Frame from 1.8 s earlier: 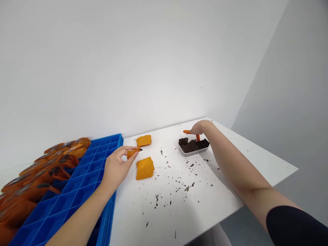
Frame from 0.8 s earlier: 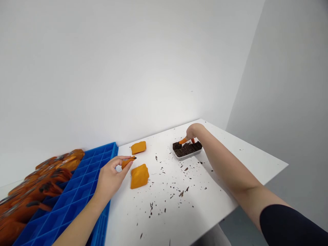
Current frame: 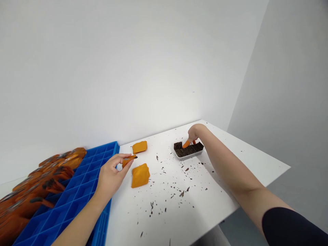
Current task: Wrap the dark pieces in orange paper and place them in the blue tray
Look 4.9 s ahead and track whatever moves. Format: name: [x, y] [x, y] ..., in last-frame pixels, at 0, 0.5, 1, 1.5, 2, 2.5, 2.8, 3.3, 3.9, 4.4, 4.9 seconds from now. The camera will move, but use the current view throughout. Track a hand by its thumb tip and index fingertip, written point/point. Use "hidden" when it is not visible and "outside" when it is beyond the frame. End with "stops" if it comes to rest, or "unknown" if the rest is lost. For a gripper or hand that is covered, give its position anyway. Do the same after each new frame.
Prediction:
flat dark square piece: hidden hidden hidden hidden hidden hidden [177, 138] [151, 134] [128, 154] stops
clear plastic tub of dark pieces: [188, 150] [188, 150] [187, 151] [186, 151] [183, 152] stops
left hand: [132, 160]/[124, 170] [132, 160]/[125, 169] [132, 160]/[125, 168] [132, 160]/[125, 168] [132, 160]/[127, 166] [135, 163]/[131, 168] [138, 165]/[139, 161] [139, 163]/[137, 159] [140, 164]/[137, 155] stops
right hand: [186, 149]/[194, 144] [185, 149]/[195, 144] [187, 145]/[190, 140] [182, 145]/[187, 139] [181, 146]/[185, 140] [180, 144]/[182, 141] [178, 138]/[179, 137] [155, 136]/[159, 135] [134, 156]/[138, 153] stops

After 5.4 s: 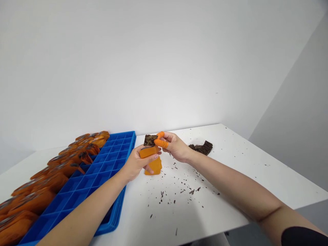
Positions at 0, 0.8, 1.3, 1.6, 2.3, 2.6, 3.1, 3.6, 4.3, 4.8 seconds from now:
flat dark square piece: [151, 140] [151, 141] [152, 143] [153, 141] [166, 121] [177, 108] [162, 122] [158, 126] [152, 139] [151, 144]
left hand: [158, 155]/[157, 148] [159, 156]/[157, 148] [158, 156]/[155, 144] [158, 157]/[156, 146] [152, 146]/[152, 144] [153, 149]/[154, 148] [156, 155]/[154, 156] [156, 153]/[149, 154] [162, 160]/[150, 144] [160, 159]/[148, 142]
right hand: [155, 143]/[159, 141] [156, 142]/[159, 142] [157, 144]/[159, 143] [158, 142]/[160, 141] [171, 123]/[175, 124] [183, 111]/[186, 114] [168, 125]/[170, 124] [164, 130]/[165, 128] [159, 143]/[161, 140] [157, 146]/[158, 143]

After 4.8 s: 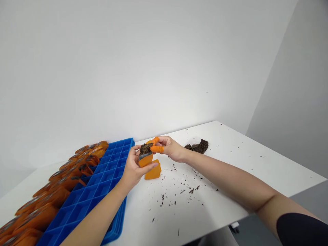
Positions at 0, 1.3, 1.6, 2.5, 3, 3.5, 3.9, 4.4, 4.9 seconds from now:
orange paper wrapper: [146, 161] [146, 160] [145, 159] [145, 160] [147, 161] [154, 154] [156, 156] [158, 159] [157, 163]
flat dark square piece: [146, 149] [146, 156] [145, 153] hidden hidden hidden hidden hidden hidden
left hand: [157, 163]/[144, 148] [156, 160]/[151, 153] [154, 157]/[153, 155] [154, 158]/[153, 161] [157, 161]/[155, 160] [153, 159]/[154, 160] [153, 161]/[152, 165] [152, 165]/[152, 166] [115, 192]/[117, 183]
right hand: [151, 151]/[153, 147] [152, 156]/[151, 154] [150, 156]/[152, 152] [150, 158]/[152, 153] [153, 157]/[153, 155] [161, 146]/[160, 148] [157, 152]/[159, 150] [164, 152]/[162, 155] [163, 154]/[162, 157]

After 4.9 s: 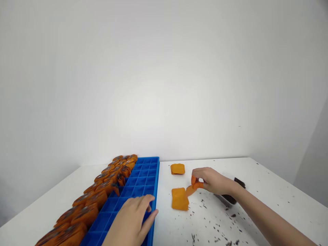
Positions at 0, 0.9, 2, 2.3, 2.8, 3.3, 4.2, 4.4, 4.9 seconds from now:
orange paper wrapper: [190, 191] [125, 171] [126, 173] [123, 178] [122, 177] hidden hidden hidden hidden
orange paper wrapper: [179, 199] [179, 199] [179, 199] [179, 199] [179, 199] [179, 199] [179, 199] [181, 197] [185, 193]
left hand: [154, 210]/[154, 201] [131, 239]/[136, 235] [132, 238]/[137, 234] [132, 237]/[137, 234] [132, 236]/[137, 235] [132, 236]/[137, 234] [170, 208]/[171, 206] [181, 214]/[187, 198] [185, 192]/[186, 195]
right hand: [197, 183]/[196, 186] [128, 167]/[129, 166] [127, 172]/[128, 171] [127, 176]/[125, 176] [125, 177]/[125, 178] [134, 172]/[134, 173] [206, 170]/[212, 179] [205, 175]/[208, 183] [195, 191]/[195, 186]

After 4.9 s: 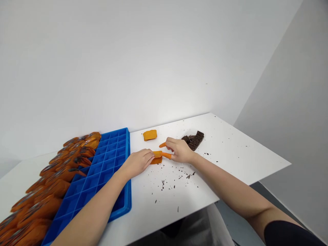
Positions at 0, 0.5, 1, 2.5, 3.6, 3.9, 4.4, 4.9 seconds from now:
orange paper wrapper: [156, 155] [156, 152] [154, 155] [152, 153] [149, 157] [150, 157] [148, 155] [148, 152]
flat dark square piece: hidden hidden hidden hidden hidden hidden [191, 133] [181, 127]
left hand: [153, 157]/[156, 158] [157, 154]/[157, 151] [158, 157]/[154, 160] [157, 156]/[147, 160] [156, 156]/[149, 160] [156, 156]/[148, 160] [157, 154]/[151, 157] [158, 152]/[152, 149]
right hand: [162, 153]/[162, 149] [158, 158]/[165, 157] [159, 161]/[165, 157] [186, 130]/[191, 128] [191, 140]/[191, 135] [190, 138]/[189, 133] [191, 132]/[188, 127] [179, 125]/[181, 123]

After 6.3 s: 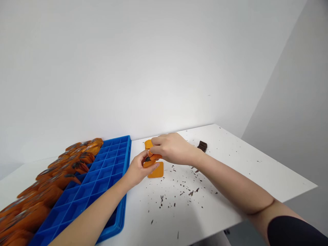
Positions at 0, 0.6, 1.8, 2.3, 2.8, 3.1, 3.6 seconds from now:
orange paper wrapper: [149, 163] [150, 163] [147, 159] [137, 148] [72, 169] [73, 173] [69, 174]
left hand: [159, 163]/[156, 157] [158, 163]/[156, 157] [152, 162]/[150, 160] [154, 161]/[148, 155] unknown
right hand: [158, 150]/[158, 154] [157, 153]/[158, 155] [152, 161]/[152, 154] [144, 142]/[143, 144] [70, 168]/[75, 164] [74, 173]/[76, 169] [72, 178]/[72, 171]

